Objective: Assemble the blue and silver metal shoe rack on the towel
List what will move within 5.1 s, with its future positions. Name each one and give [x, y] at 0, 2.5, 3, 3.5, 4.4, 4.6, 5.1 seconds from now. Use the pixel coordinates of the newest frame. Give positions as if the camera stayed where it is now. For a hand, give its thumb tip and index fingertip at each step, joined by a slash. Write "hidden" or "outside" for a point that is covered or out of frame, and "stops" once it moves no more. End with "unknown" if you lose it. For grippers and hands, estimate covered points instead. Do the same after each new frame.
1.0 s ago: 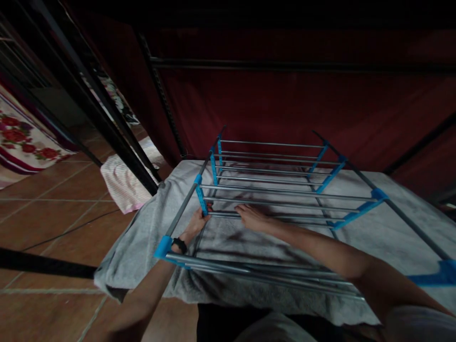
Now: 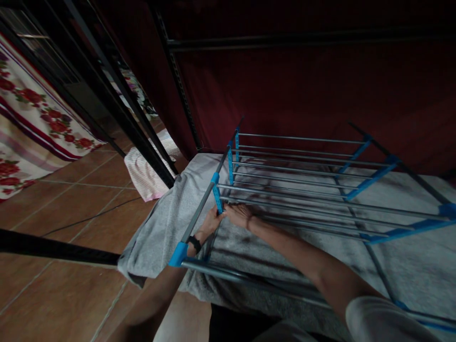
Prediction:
blue and silver metal shoe rack: [296, 204] [296, 203] [294, 200] [284, 200] [308, 199] [306, 200] [308, 207]
left hand: [227, 213]/[228, 208] [228, 213]/[227, 210] [230, 212]/[226, 210] [228, 210]/[224, 208] [230, 216]/[226, 209] [233, 218]/[228, 209] [205, 274]/[203, 265]
right hand: [225, 213]/[224, 209] [227, 211]/[228, 212] [231, 213]/[230, 208] outside [392, 248]/[380, 230] [389, 250]/[379, 232] outside

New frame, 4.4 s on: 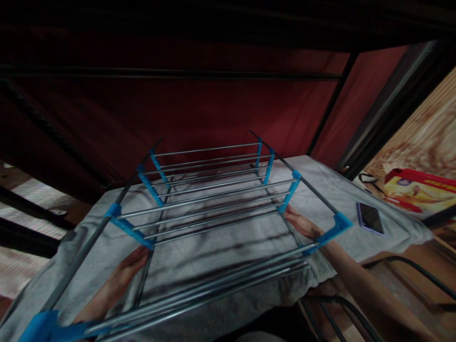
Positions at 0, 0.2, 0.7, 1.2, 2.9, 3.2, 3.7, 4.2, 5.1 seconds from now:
silver metal rod: hidden [201, 330] [201, 330] outside hidden [221, 249] [232, 228] stops
left hand: [149, 257]/[149, 250] [152, 257]/[152, 248] outside outside unknown
right hand: [284, 216]/[278, 206] [283, 218]/[279, 208] [324, 247]/[324, 244] [292, 314]/[274, 301] [307, 279]/[300, 262] [305, 291]/[292, 277] [300, 291]/[291, 273] [300, 282]/[292, 265] [312, 266]/[311, 250]

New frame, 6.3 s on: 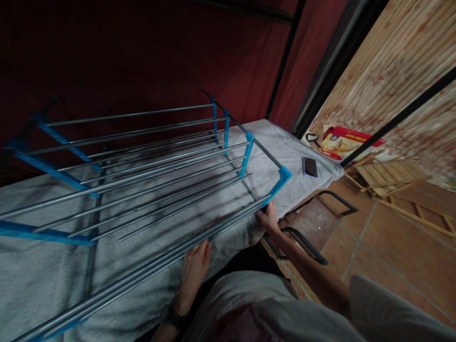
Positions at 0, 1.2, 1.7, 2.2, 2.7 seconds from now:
left hand: [211, 246]/[213, 240] [212, 234]/[213, 237] stops

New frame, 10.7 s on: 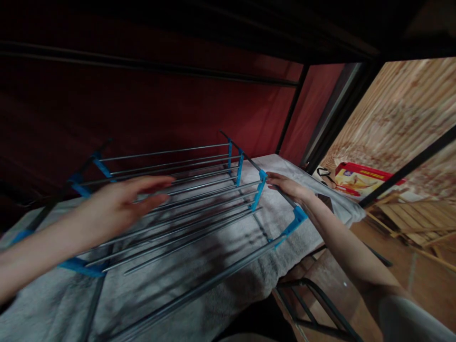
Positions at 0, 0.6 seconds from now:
left hand: [168, 192]/[172, 182] [246, 189]/[251, 185]

